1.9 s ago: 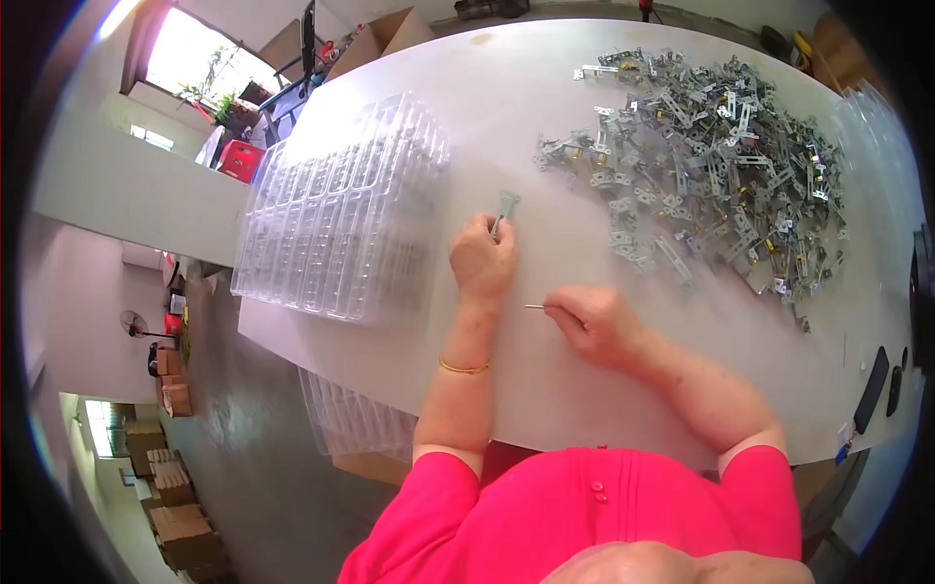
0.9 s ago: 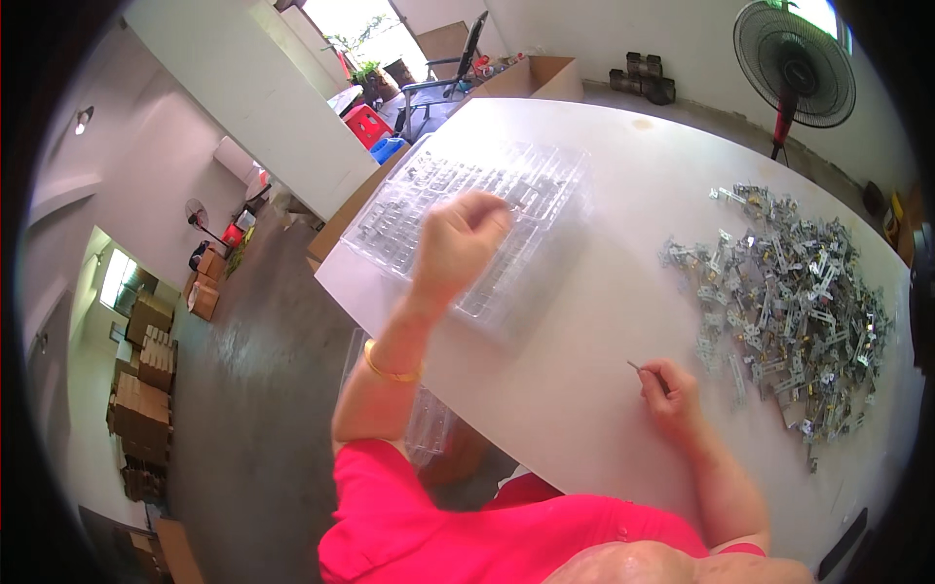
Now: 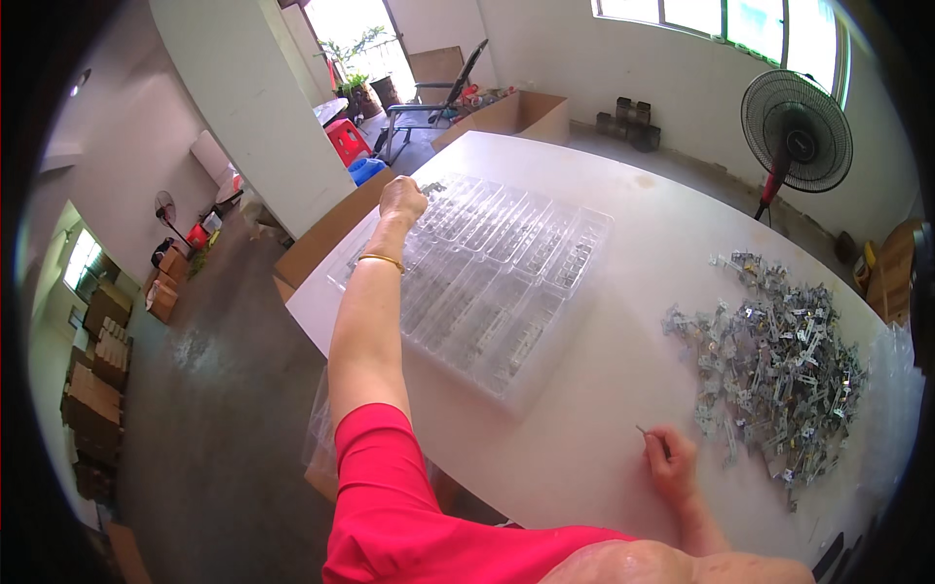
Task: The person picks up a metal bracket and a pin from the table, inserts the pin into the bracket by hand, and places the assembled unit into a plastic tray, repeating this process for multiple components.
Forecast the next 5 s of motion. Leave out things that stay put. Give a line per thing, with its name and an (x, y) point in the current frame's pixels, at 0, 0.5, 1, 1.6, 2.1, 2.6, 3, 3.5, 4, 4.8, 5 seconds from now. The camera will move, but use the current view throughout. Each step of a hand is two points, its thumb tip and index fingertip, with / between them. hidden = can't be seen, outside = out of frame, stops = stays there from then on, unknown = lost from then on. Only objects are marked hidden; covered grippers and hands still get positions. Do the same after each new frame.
thin metal pin: (643, 431) (645, 431) (649, 424) (679, 454) (691, 500) (682, 529) (692, 536) stops
left hand: (417, 196)/(417, 194) (427, 192)/(420, 190) (524, 286)/(525, 278) (670, 454)/(677, 448) (697, 486)/(697, 490) (691, 520)/(689, 521) (699, 530)/(699, 531) stops
right hand: (649, 438)/(650, 437) (650, 439)/(651, 438) (653, 432)/(651, 433) (685, 461)/(676, 461) (763, 497)/(771, 492) (813, 551)/(818, 567) (812, 553)/(816, 572) stops

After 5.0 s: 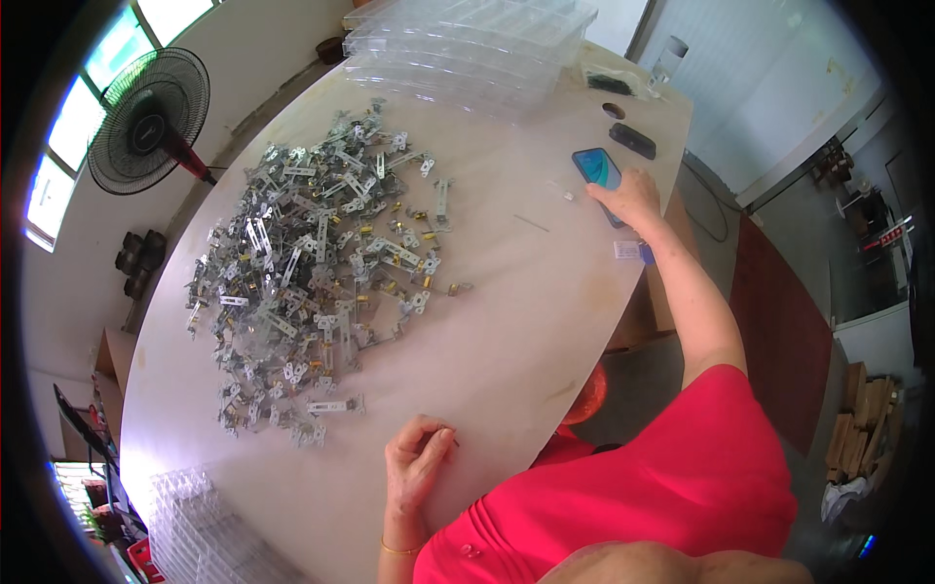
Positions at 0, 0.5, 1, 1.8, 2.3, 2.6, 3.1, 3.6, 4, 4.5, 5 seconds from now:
thin metal pin: (454, 441) (450, 433) (387, 413) (353, 492) (375, 523) (379, 524) (254, 438) (211, 420) (217, 429) stops
slotted metal bracket: (333, 406) (333, 406) (333, 406) (333, 406) (342, 398) (350, 403) (269, 446) (233, 429) (241, 439) stops
left hand: (449, 431)/(451, 433) (442, 423)/(447, 421) (385, 417)/(385, 413) (291, 447)/(290, 445) (339, 408)/(337, 390) (345, 406)/(339, 394) (250, 428)/(262, 421) (224, 421)/(239, 420) (230, 426)/(246, 423) stops
right hand: (590, 191)/(623, 180) (590, 185)/(624, 172) (406, 424)/(391, 408) (363, 488)/(355, 485) (388, 515)/(390, 511) (391, 514)/(390, 514) (268, 438)/(263, 436) (222, 410)/(224, 412) (228, 419)/(231, 422) unknown

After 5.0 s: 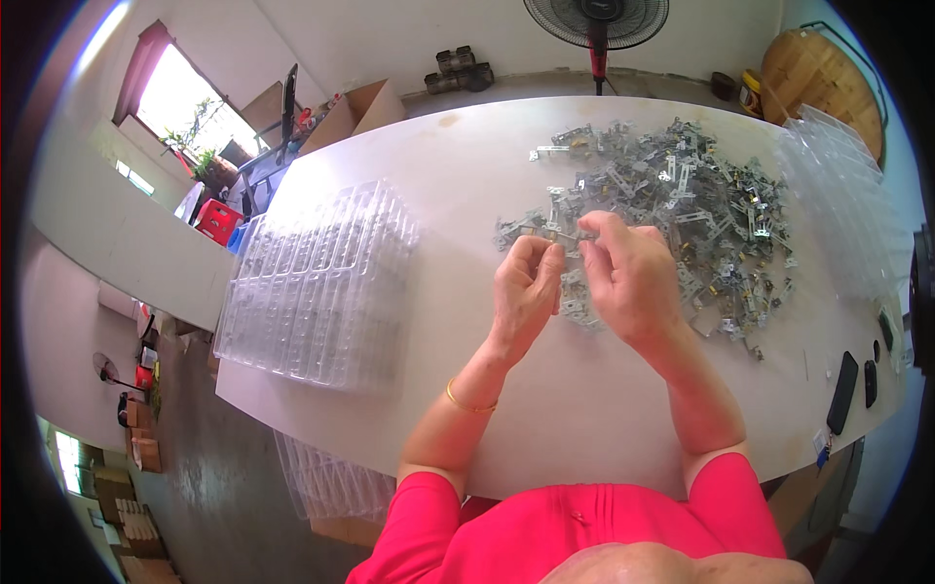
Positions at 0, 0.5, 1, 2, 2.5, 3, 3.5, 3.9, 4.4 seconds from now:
thin metal pin: (573, 238) (573, 249) (597, 217) (576, 241) (581, 263) (574, 259) (624, 190) (586, 218) (561, 242)
slotted metal bracket: (555, 255) (555, 269) (539, 260) (551, 253) (559, 272) (548, 294) (552, 229) (534, 247) (540, 274)
left hand: (559, 245)/(559, 258) (569, 259)/(560, 261) (534, 239)/(545, 251) (553, 251)/(553, 260) (572, 275)/(566, 281) (561, 255)/(561, 275) (531, 242)/(550, 208) (509, 228)/(542, 241) (530, 238)/(553, 262)
right hand: (589, 243)/(589, 237) (589, 255)/(586, 248) (612, 225)/(611, 223) (600, 247)/(592, 238) (592, 252)/(584, 259) (590, 266)/(592, 262) (629, 199)/(618, 203) (591, 229)/(590, 230) (579, 250)/(580, 246)

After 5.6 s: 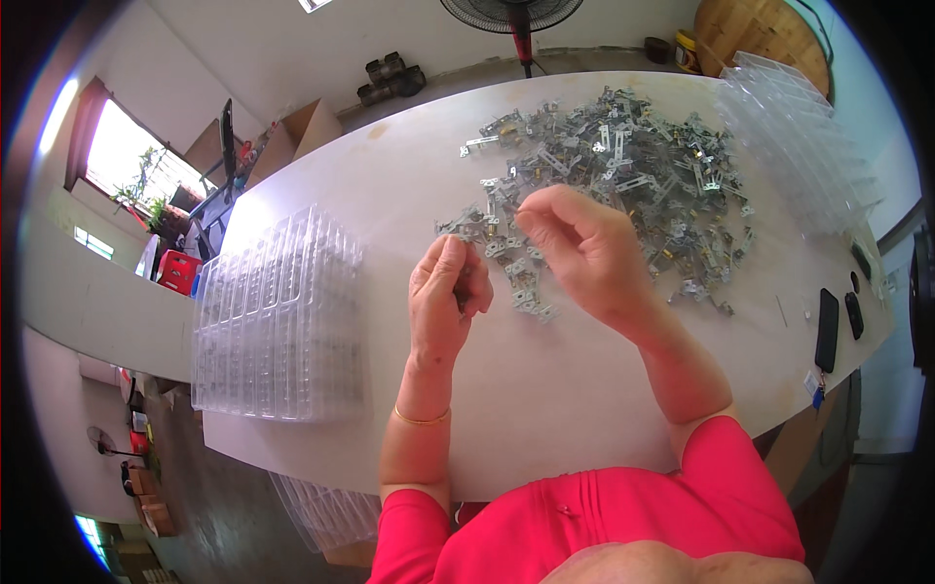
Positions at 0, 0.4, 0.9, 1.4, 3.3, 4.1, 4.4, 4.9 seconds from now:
thin metal pin: (513, 213) (500, 231) (508, 240) (511, 246) (511, 227) (531, 198) (541, 194) (442, 386)
slotted metal bracket: (463, 274) (466, 274) (490, 258) (501, 271) (486, 255) (519, 248) (494, 221) (292, 273)
left hand: (453, 237)/(476, 264) (448, 234)/(472, 265) (478, 247)/(486, 272) (523, 270)/(510, 277) (501, 251)/(484, 234) (519, 254)/(516, 245) (499, 244)/(484, 235) (291, 299)/(290, 295)
right hand: (529, 222)/(533, 220) (515, 236)/(522, 240) (522, 238)/(525, 235) (520, 244)/(513, 244) (523, 230)/(535, 232) (547, 204)/(543, 198) (555, 203)/(551, 195) (455, 383)/(450, 380)

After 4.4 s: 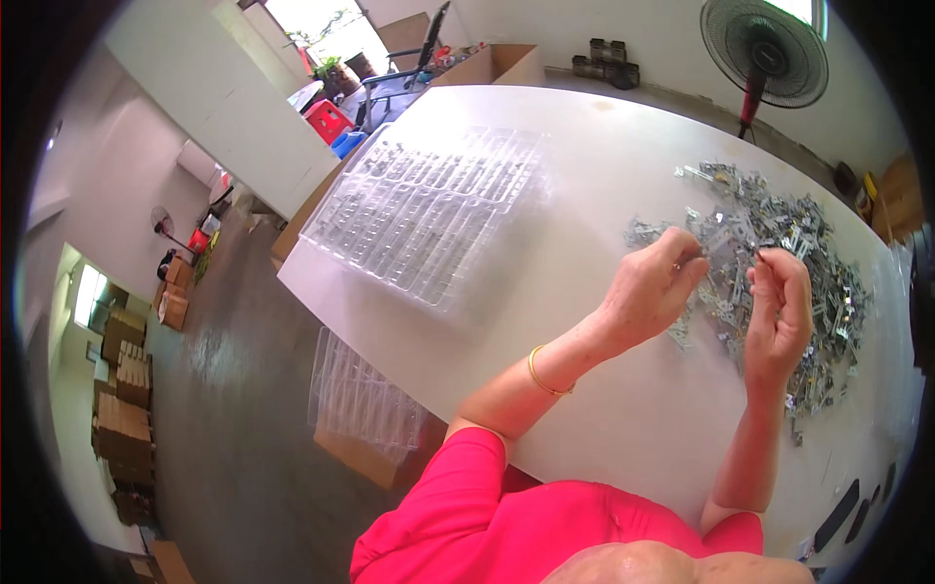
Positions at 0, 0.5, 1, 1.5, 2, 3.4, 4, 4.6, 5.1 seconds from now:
thin metal pin: (755, 253) (573, 355) (538, 400) (539, 401) (538, 398) (515, 410) stops
slotted metal bracket: (707, 248) (508, 177) (323, 197) (355, 201) (358, 208) hidden hidden hidden hidden
slotted metal bracket: hidden hidden hidden hidden hidden (662, 318) (658, 330) (628, 306) (599, 319)
left hand: (701, 269)/(693, 254) (494, 199)/(491, 195) (319, 209)/(321, 215) (349, 213)/(342, 217) (360, 217)/(352, 221) (654, 322)/(659, 306) (643, 341)/(647, 326) (601, 298)/(606, 292) (570, 308)/(567, 305)
right hand: (761, 266)/(762, 259) (586, 360)/(585, 355) (551, 401)/(549, 399) (554, 402)/(552, 400) (552, 401)/(549, 397) (534, 412)/(521, 405) (533, 412)/(522, 406) (531, 418)/(529, 413) (534, 417)/(537, 414)

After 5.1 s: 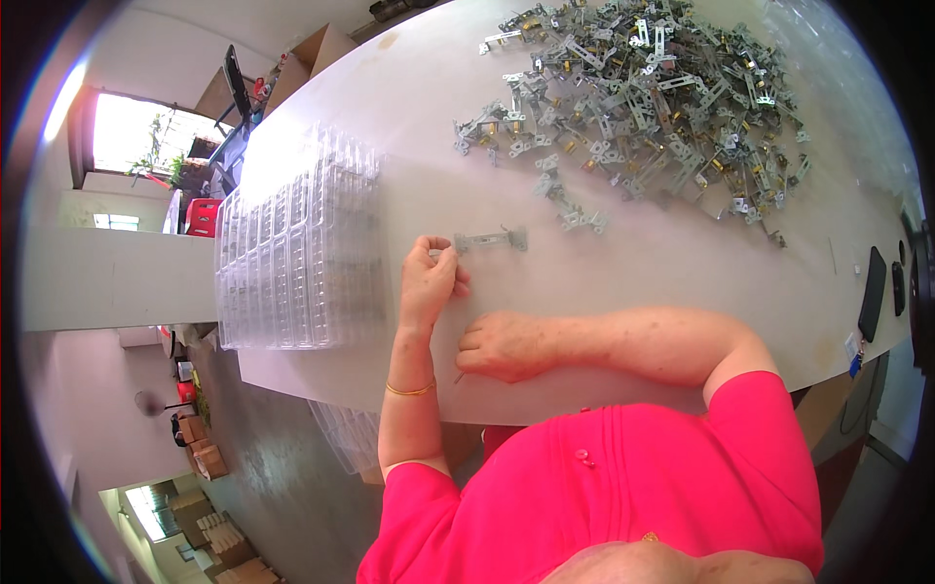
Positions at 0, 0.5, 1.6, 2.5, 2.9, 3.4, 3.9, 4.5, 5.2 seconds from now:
thin metal pin: (459, 377) (464, 384) (504, 171) (537, 177) (537, 172) (534, 163) (541, 181) (555, 192) (565, 207)
slotted metal bracket: (488, 241) (505, 232) (503, 203) (538, 189) (548, 193) (497, 193) (518, 201) (533, 196) (557, 216)
left hand: (452, 250)/(451, 247) (503, 245)/(502, 217) (490, 181)/(515, 185) (542, 184)/(548, 181) (551, 193)/(555, 183) (484, 177)/(510, 177) (507, 185)/(527, 187) (516, 191)/(534, 185) (558, 225)/(566, 190)
right hand: (483, 369)/(483, 365) (488, 373)/(494, 370) (522, 173)/(528, 179) (543, 178)/(548, 174) (540, 169)/(543, 167) (549, 171)/(551, 167) (553, 194)/(553, 187) (565, 199)/(567, 189) (569, 202)/(570, 216)

